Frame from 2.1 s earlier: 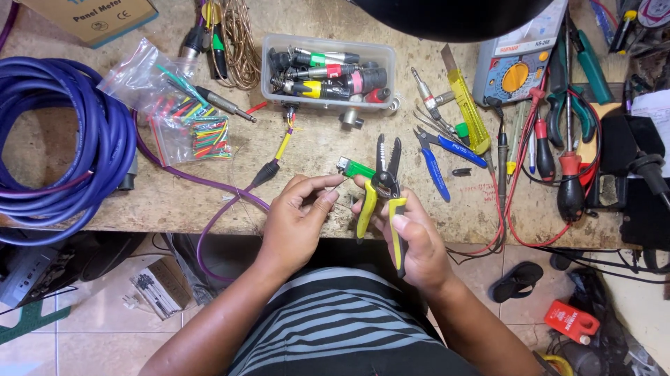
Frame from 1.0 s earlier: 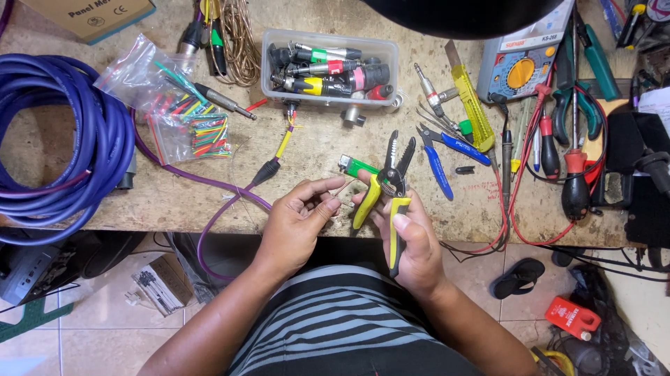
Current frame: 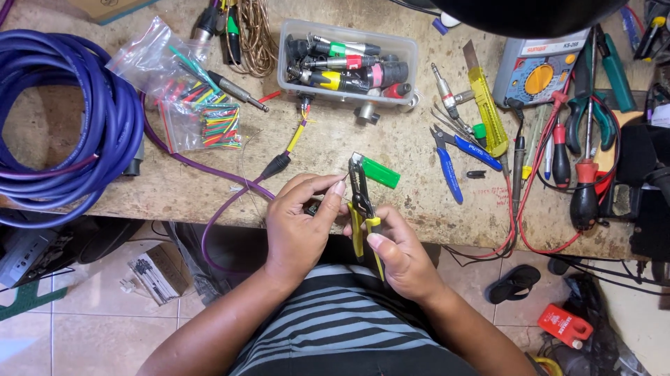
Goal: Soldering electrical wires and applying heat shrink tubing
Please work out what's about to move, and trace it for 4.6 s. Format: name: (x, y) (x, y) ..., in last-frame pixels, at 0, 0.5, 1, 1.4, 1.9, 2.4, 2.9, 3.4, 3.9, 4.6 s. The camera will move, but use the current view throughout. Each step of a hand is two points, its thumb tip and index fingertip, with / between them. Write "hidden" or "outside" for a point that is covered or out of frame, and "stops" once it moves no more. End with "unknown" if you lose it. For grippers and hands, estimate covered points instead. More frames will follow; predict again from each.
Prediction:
yellow-handled wire stripper: (362, 209) (363, 216) (363, 220) (365, 221) (355, 225) (385, 216) (528, 162) stops
small dark connector with thin wires: (312, 206) (302, 202) (298, 205) (307, 205) (313, 206) (307, 203) (336, 234) (332, 238) (319, 219) (305, 217)
left hand: (341, 185)/(343, 177) (335, 187)/(338, 180) (331, 192)/(335, 184) (329, 195)/(337, 195) (347, 203)/(307, 215) (349, 196)/(300, 213) (334, 207)/(339, 223) (328, 222)/(340, 232) (298, 224)/(315, 218) (299, 218)/(301, 219)
right hand: (369, 237)/(359, 225) (365, 244)/(357, 198) (365, 246)/(355, 201) (366, 243)/(360, 205) (365, 251)/(346, 220) (388, 242)/(370, 215) (489, 178)/(516, 149) (340, 218)/(342, 211) (335, 212)/(337, 220) (321, 213)/(317, 212)

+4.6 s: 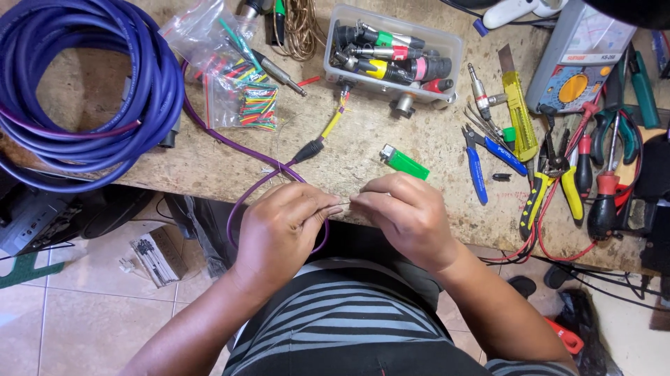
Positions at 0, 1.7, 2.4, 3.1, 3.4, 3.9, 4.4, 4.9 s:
grey soldering iron: hidden hidden (391, 173) (379, 170) (376, 170) (375, 170) stops
small dark connector with thin wires: (341, 204) (254, 134) stops
left hand: (336, 204)/(337, 205) (284, 126)/(278, 135) (291, 133)/(285, 135) (289, 131)/(284, 135) stops
right hand: (357, 201)/(354, 199) (664, 278)/(652, 270) (385, 182)/(398, 172) (370, 176)/(382, 161) (366, 176)/(379, 161) stops

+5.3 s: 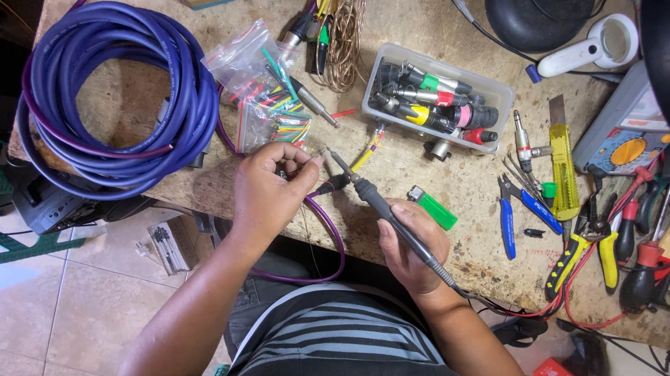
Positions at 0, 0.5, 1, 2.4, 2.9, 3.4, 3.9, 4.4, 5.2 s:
grey soldering iron: (394, 218) (392, 219) (390, 221) (449, 236) outside outside outside outside outside
small dark connector with thin wires: (282, 170) (281, 171) (279, 171) (281, 197) (361, 218) (399, 238) (402, 238) stops
left hand: (316, 165)/(310, 169) (315, 166)/(310, 168) (313, 167)/(308, 168) (323, 188)/(313, 186) (389, 210)/(384, 214) (421, 237)/(418, 238) (424, 238)/(418, 239) stops
right hand: (383, 223)/(398, 210) (380, 222)/(394, 209) (377, 223)/(390, 210) (446, 236)/(457, 228) outside outside outside outside outside

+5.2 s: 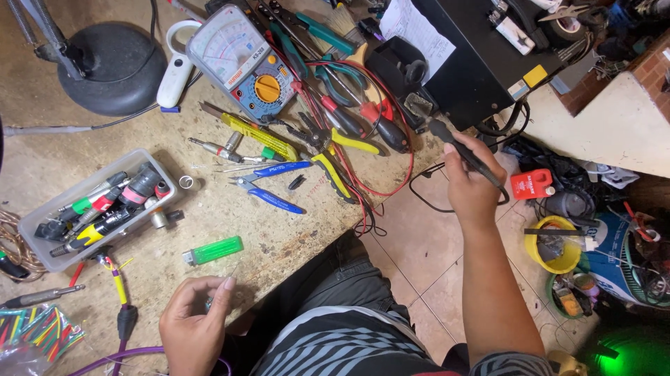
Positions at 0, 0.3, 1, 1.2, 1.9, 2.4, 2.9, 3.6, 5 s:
grey soldering iron: (461, 148) (486, 146) (366, 174) (295, 208) (222, 241) (203, 244) (203, 242) (186, 247) (202, 242)
small dark connector with thin wires: (207, 303) (204, 306) (113, 338) (79, 359) (93, 326) (102, 310) stops
left hand: (228, 281)/(226, 284) (226, 284)/(223, 288) (126, 311)/(129, 311) (95, 320)/(88, 327) (97, 299)/(91, 298) (105, 288)/(99, 296) (102, 289)/(100, 294) (109, 288)/(104, 296) (102, 291)/(100, 293)
right hand: (450, 147)/(453, 134) (487, 139)/(481, 138) (358, 180)/(370, 158) (284, 220)/(299, 192) (220, 254)/(223, 230) (196, 252)/(203, 233) (197, 248)/(203, 232) (179, 254)/(180, 240) (200, 247)/(204, 231)

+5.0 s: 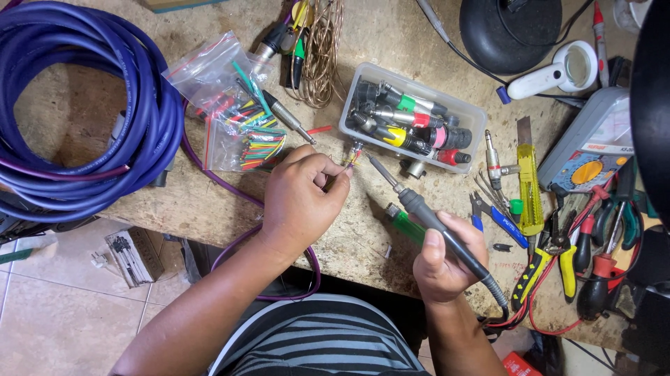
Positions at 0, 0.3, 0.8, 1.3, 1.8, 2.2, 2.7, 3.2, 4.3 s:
grey soldering iron: (438, 228) (439, 226) (445, 243) (457, 268) (455, 267) (448, 270) (451, 284) (453, 286) (496, 296)
small dark connector with thin wires: (327, 183) (326, 183) (326, 181) (319, 181) (321, 163) (326, 163) hidden hidden (280, 190)
left hand: (341, 174)/(339, 174) (340, 173)/(339, 174) (343, 172)/(335, 183) (343, 171)/(340, 173) (339, 151)/(337, 154) (338, 151)/(335, 153) (340, 155)/(339, 152) (338, 151)/(338, 156) (237, 185)/(232, 172)
right hand: (437, 232)/(445, 221) (438, 231)/(447, 221) (442, 253)/(459, 237) (448, 278)/(472, 261) (447, 278)/(469, 263) (441, 281)/(464, 263) (446, 295)/(468, 279) (446, 298)/(470, 282) (494, 307)/(513, 290)

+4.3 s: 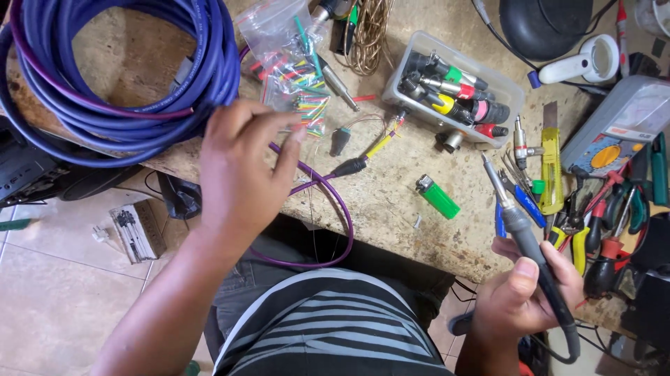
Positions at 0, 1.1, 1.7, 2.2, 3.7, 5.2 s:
grey soldering iron: (532, 254) (515, 214) (458, 192) (454, 187) (457, 185) (497, 222)
left hand: (300, 132)/(297, 119) (357, 56)/(366, 52) (369, 111)/(363, 89) (372, 108)/(363, 91) (368, 113)/(361, 116) (383, 112)/(383, 109)
right hand: (531, 262)/(547, 249) (517, 219)/(536, 209) (452, 194)/(468, 183) (451, 191)/(468, 180) (450, 189)/(469, 179) (487, 222)/(508, 215)

